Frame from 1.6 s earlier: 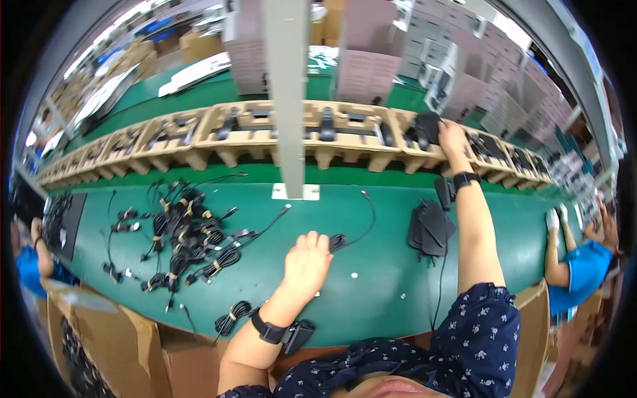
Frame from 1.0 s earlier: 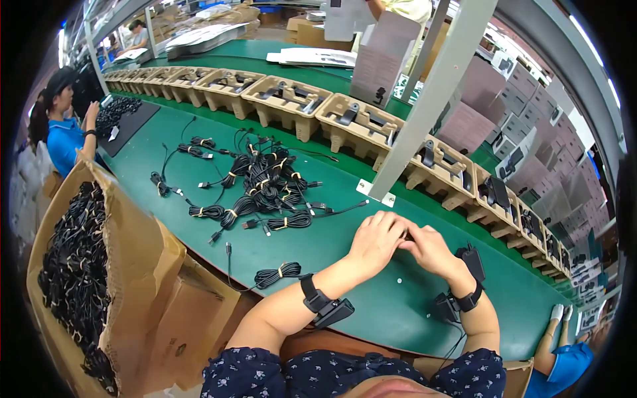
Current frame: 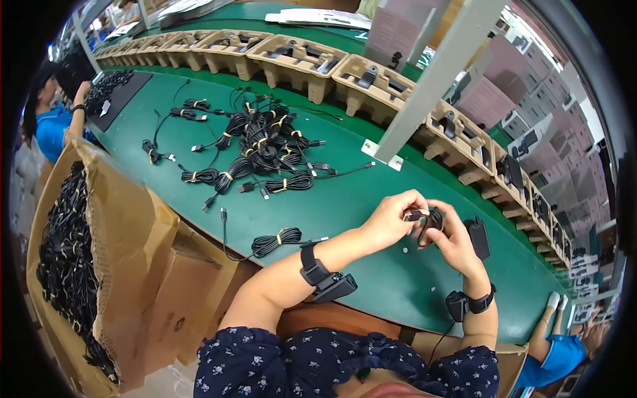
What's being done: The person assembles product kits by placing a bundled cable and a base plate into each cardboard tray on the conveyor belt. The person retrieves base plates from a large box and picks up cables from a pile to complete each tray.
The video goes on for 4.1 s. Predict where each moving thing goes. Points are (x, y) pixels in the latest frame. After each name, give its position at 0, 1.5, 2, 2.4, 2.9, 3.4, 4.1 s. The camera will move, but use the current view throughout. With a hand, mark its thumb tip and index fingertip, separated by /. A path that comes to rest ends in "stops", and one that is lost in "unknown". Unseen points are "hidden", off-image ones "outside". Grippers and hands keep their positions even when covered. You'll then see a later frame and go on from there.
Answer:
bundled black cable: (276, 241) (375, 212) (382, 208) (399, 218) (397, 214) (394, 217) (420, 198)
left hand: (428, 215)/(424, 215) (359, 219)/(355, 211) (376, 217)/(371, 208) (389, 220)/(384, 211) (390, 218)/(384, 208) (388, 220)/(386, 209) (413, 203)/(410, 184)
right hand: (430, 229)/(429, 206) (494, 160)/(501, 163) (499, 166)/(505, 175) (506, 164)/(507, 164) (510, 166)/(511, 167) (513, 171)/(512, 164) (429, 210)/(431, 207)

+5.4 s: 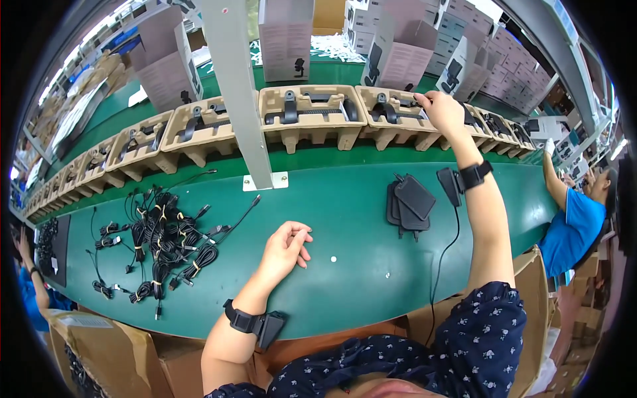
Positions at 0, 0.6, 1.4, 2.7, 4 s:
black square base plate: (414, 197) (414, 197) (414, 197) (414, 197) (402, 101)
left hand: (306, 232)/(310, 231) (302, 234)/(305, 232) (300, 238)/(303, 235) (257, 233)/(257, 226) (258, 245)/(254, 222)
right hand: (416, 95)/(425, 99) (378, 89)/(393, 93) (377, 101)/(378, 100) (370, 214)/(368, 174) (414, 108)/(424, 104)

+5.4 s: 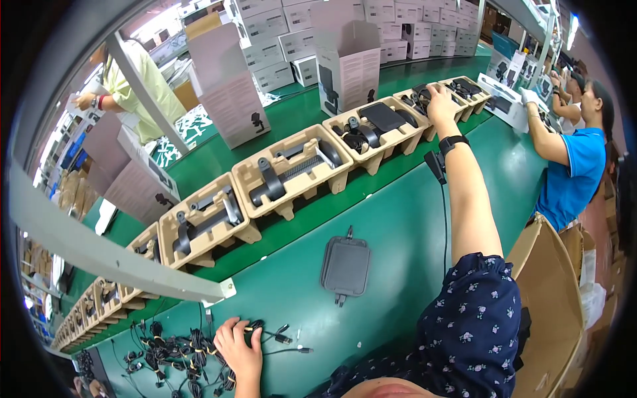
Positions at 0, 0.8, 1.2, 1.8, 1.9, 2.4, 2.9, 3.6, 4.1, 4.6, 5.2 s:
bundled black cable: (420, 99) (404, 108) (417, 103) (417, 103) (417, 103) (417, 103) (417, 103) (417, 103) hidden hidden hidden
bundled black cable: (250, 329) (242, 335) (238, 336) (229, 338) (228, 339) (223, 341) (221, 341) (232, 319) (236, 330) (243, 338) (247, 344)
black square base plate: (433, 102) (433, 102) (432, 92) (436, 91) (431, 89) (444, 99) (439, 98) (404, 147) hidden hidden hidden
black square base plate: (346, 266) (346, 266) (346, 266) (346, 266) (346, 266) (346, 266) (346, 266) (346, 266) (304, 278) (297, 272) (321, 118)
left hand: (259, 331)/(245, 325) (249, 337)/(235, 331) (244, 338)/(231, 333) (237, 340)/(225, 335) (234, 339)/(222, 335) (229, 341)/(218, 337) (226, 341)/(215, 336) (238, 323)/(228, 321) (241, 336)/(231, 329) (247, 346)/(238, 335) (250, 351)/(243, 341)
right hand: (431, 97)/(427, 87) (410, 95)/(409, 96) (419, 96)/(416, 92) (410, 101)/(412, 93) (408, 104)/(407, 96) (431, 104)/(425, 93) (433, 105)/(437, 94) (296, 267)/(284, 245) (315, 289)/(327, 246) (304, 277)/(324, 232) (335, 125)/(343, 109)

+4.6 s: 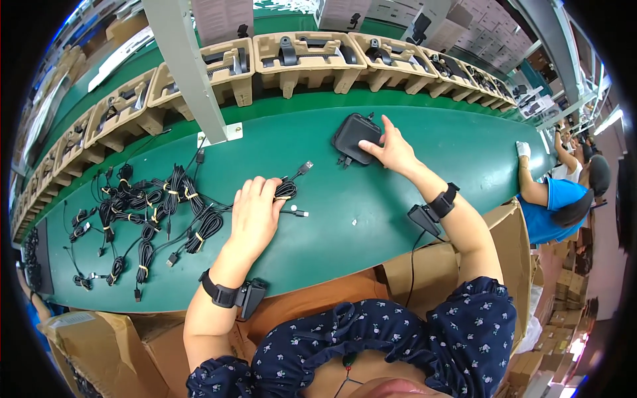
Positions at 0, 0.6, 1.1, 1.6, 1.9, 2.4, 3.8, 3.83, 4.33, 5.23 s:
bundled black cable: (283, 190) (280, 194) (280, 190) (268, 185) (286, 140) (280, 227) (388, 48) (389, 48) (398, 55) (401, 61)
bundled black cable: (192, 196) (192, 196) (192, 196) (192, 196) (192, 196) (192, 196) (211, 189) (212, 189) (210, 190) (204, 187)
black square base plate: (359, 137) (432, 38) (408, 54) stops
left hand: (281, 203)/(280, 183) (280, 212)/(281, 193) (279, 210)/(278, 192) (285, 195)/(276, 169) (264, 171)/(267, 159) (303, 192)/(314, 212) (213, 198)/(204, 192) (213, 198)/(204, 193) (211, 199)/(203, 194) (205, 199)/(196, 193)
right hand: (361, 146)/(387, 117) (435, 48)/(442, 43) (421, 55)/(426, 47) (298, 197)/(279, 167) (313, 133)/(302, 135) (311, 223)/(275, 192) (391, 48)/(405, 50) (392, 49)/(405, 50) (400, 57)/(408, 60) (350, 152)/(333, 112)

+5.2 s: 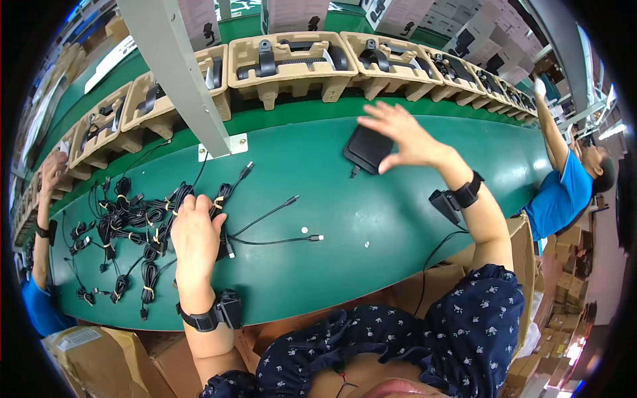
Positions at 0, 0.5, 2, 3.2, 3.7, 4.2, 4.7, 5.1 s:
bundled black cable: (218, 202) (252, 205) (240, 178) (402, 52) (402, 61) (388, 43) (394, 53) (395, 51)
black square base plate: (368, 148) (403, 90) (411, 62) stops
left hand: (219, 215)/(209, 209) (248, 215)/(242, 205) (238, 191)/(220, 165) (185, 215)/(168, 208) (177, 212)/(165, 205) stops
right hand: (384, 164)/(368, 119) (415, 84)/(417, 74) (271, 181)/(261, 162) (410, 42)/(418, 41) (411, 44)/(415, 46) (386, 40)/(397, 43) (388, 51)/(398, 59) (396, 56)/(399, 52)

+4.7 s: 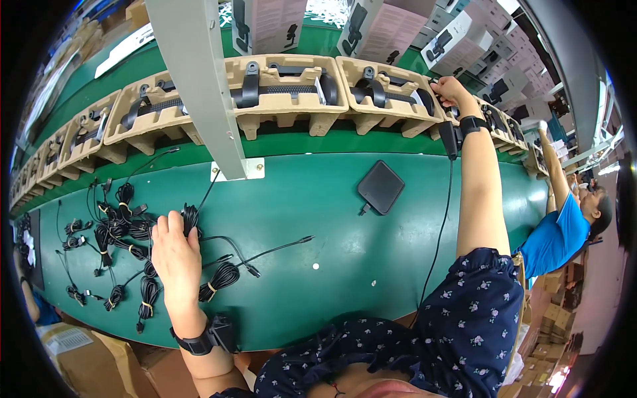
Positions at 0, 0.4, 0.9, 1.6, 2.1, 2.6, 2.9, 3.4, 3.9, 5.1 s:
bundled black cable: (438, 89) (438, 86) (439, 86) (448, 92) (457, 110) (457, 110) hidden hidden hidden hidden
bundled black cable: (189, 220) (190, 216) (188, 214) (191, 212) (267, 232) (275, 242) (271, 242) (266, 244) (266, 243) (336, 152)
black square base plate: (381, 187) (381, 187) (381, 187) (381, 187) (375, 190) (380, 162) (445, 89) (432, 87) (428, 103) (428, 103)
left hand: (191, 232)/(180, 223) (191, 231)/(180, 221) (188, 227)/(178, 220) (192, 225)/(182, 218) (264, 244)/(257, 235) (272, 253)/(268, 241) (268, 255)/(263, 239) (263, 254)/(258, 241) (271, 246)/(263, 224) (247, 260)/(234, 239)
right hand: (429, 84)/(438, 93) (436, 90)/(439, 86) (438, 89)/(440, 85) (446, 92)/(451, 92) (371, 206)/(389, 164) (400, 140)/(401, 131) (460, 75)/(460, 66) (435, 75)/(435, 63) (325, 182)/(308, 151) (368, 155)/(366, 136)

